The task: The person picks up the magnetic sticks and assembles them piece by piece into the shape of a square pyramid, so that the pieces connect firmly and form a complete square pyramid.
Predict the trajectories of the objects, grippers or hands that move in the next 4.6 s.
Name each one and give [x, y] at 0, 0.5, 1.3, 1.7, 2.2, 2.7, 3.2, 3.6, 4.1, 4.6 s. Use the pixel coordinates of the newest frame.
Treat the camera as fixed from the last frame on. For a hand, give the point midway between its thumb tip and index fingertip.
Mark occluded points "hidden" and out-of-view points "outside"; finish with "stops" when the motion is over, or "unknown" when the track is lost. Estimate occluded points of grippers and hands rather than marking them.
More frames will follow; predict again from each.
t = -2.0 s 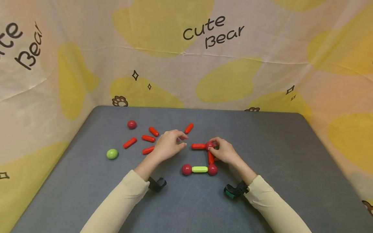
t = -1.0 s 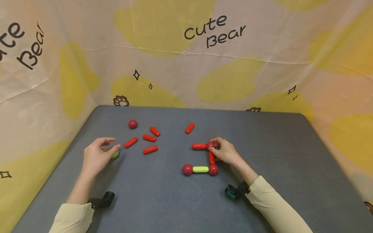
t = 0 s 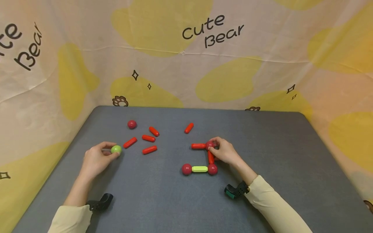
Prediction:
green magnetic ball: [117, 150] [140, 140] [175, 140] [183, 144] [187, 147] stops
left hand: [115, 150] [139, 140] [174, 140] [182, 144] [186, 147] [184, 146] [162, 142] [149, 146] [148, 149] [150, 150]

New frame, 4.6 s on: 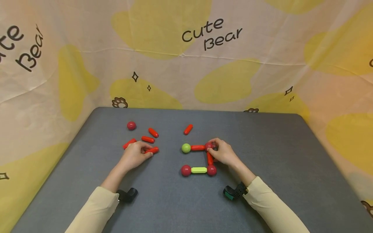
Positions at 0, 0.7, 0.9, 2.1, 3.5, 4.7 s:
red magnetic stick: [152, 150] [173, 153] [178, 153] [184, 157] stops
left hand: [150, 151] [170, 155] [174, 156] [182, 155] [185, 156] [136, 137]

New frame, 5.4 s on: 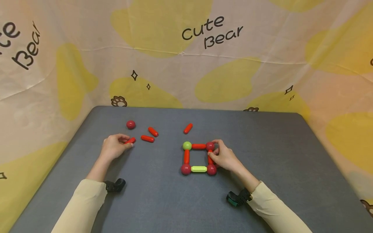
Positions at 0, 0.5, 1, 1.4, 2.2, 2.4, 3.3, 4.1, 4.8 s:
green magnetic ball: [187, 146] [187, 146] [187, 146] [187, 146] [187, 146] [187, 146] [187, 146] [186, 148] [184, 155]
red magnetic stick: [186, 157] [186, 157] [186, 157] [186, 157] [186, 157] [186, 157] [186, 157] [187, 158] [192, 164]
red magnetic stick: [130, 141] [131, 139] [148, 136] [166, 142] [185, 159] [187, 161] [187, 162] [191, 164] [202, 167]
left hand: [127, 142] [128, 140] [147, 139] [165, 146] [185, 163] [186, 165] [179, 147] [185, 147] [184, 156]
right hand: [208, 149] [208, 149] [208, 149] [208, 149] [208, 148] [208, 148] [210, 155] [211, 158] [214, 154]

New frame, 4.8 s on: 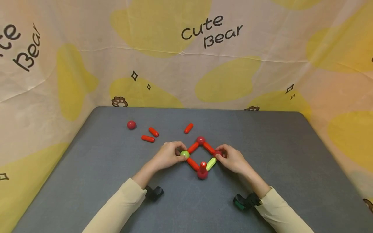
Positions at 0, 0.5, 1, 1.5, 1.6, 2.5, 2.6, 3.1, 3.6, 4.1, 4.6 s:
red magnetic stick: [148, 138] [148, 138] [148, 138] [148, 138] [148, 138] [149, 139] [149, 139] [153, 139] [166, 140] [178, 144] [186, 151]
left hand: [185, 155] [184, 160] [178, 153] [151, 136] [148, 136] [148, 139] [148, 139] [151, 140] [166, 142] [177, 147] [185, 153]

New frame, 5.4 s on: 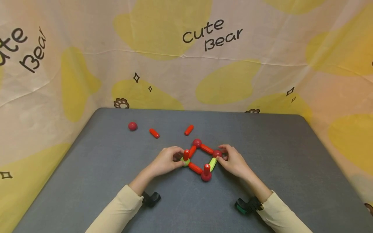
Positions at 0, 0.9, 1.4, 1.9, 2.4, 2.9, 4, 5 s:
green magnetic ball: [185, 162] [187, 169] [190, 173] [190, 173] [190, 173] [199, 176] [204, 175] [204, 175]
red magnetic stick: [195, 168] [199, 170] [203, 170] [203, 170] [203, 170] [210, 166] [211, 163] [211, 163]
red magnetic stick: [207, 169] [213, 166] [216, 162] [216, 162] [217, 161] [218, 154] [218, 149] [218, 149]
red magnetic stick: [186, 155] [187, 162] [191, 165] [191, 165] [191, 165] [200, 168] [205, 167] [205, 167]
left hand: [184, 161] [185, 170] [184, 169] [180, 149] [184, 148] [181, 156] [157, 134] [154, 135]
right hand: [216, 153] [210, 147] [210, 147] [217, 160] [213, 164] [215, 159] [213, 154] [213, 153]

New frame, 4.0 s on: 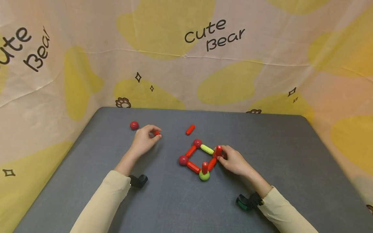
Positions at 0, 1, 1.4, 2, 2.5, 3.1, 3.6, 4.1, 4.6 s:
green magnetic ball: [205, 175] [205, 175] [205, 175] [205, 175] [205, 175] [205, 175] [207, 173] [212, 170] [214, 168]
red magnetic stick: [212, 164] [212, 164] [212, 164] [212, 164] [212, 164] [212, 164] [213, 161] [212, 155] [211, 154]
red magnetic stick: [219, 150] [219, 150] [219, 150] [219, 150] [219, 150] [219, 150] [218, 147] [214, 141] [211, 140]
red magnetic stick: [205, 168] [205, 168] [205, 168] [205, 168] [205, 168] [205, 168] [207, 165] [213, 163] [214, 161]
red magnetic stick: [157, 133] [156, 135] [159, 137] [171, 141] [181, 147] [186, 152] [186, 154] [188, 160] [190, 162]
left hand: [159, 134] [155, 135] [159, 138] [170, 143] [180, 150] [185, 154] [184, 159] [185, 167] [185, 168]
right hand: [214, 154] [214, 153] [214, 153] [214, 153] [214, 153] [214, 153] [213, 151] [209, 146] [210, 144]

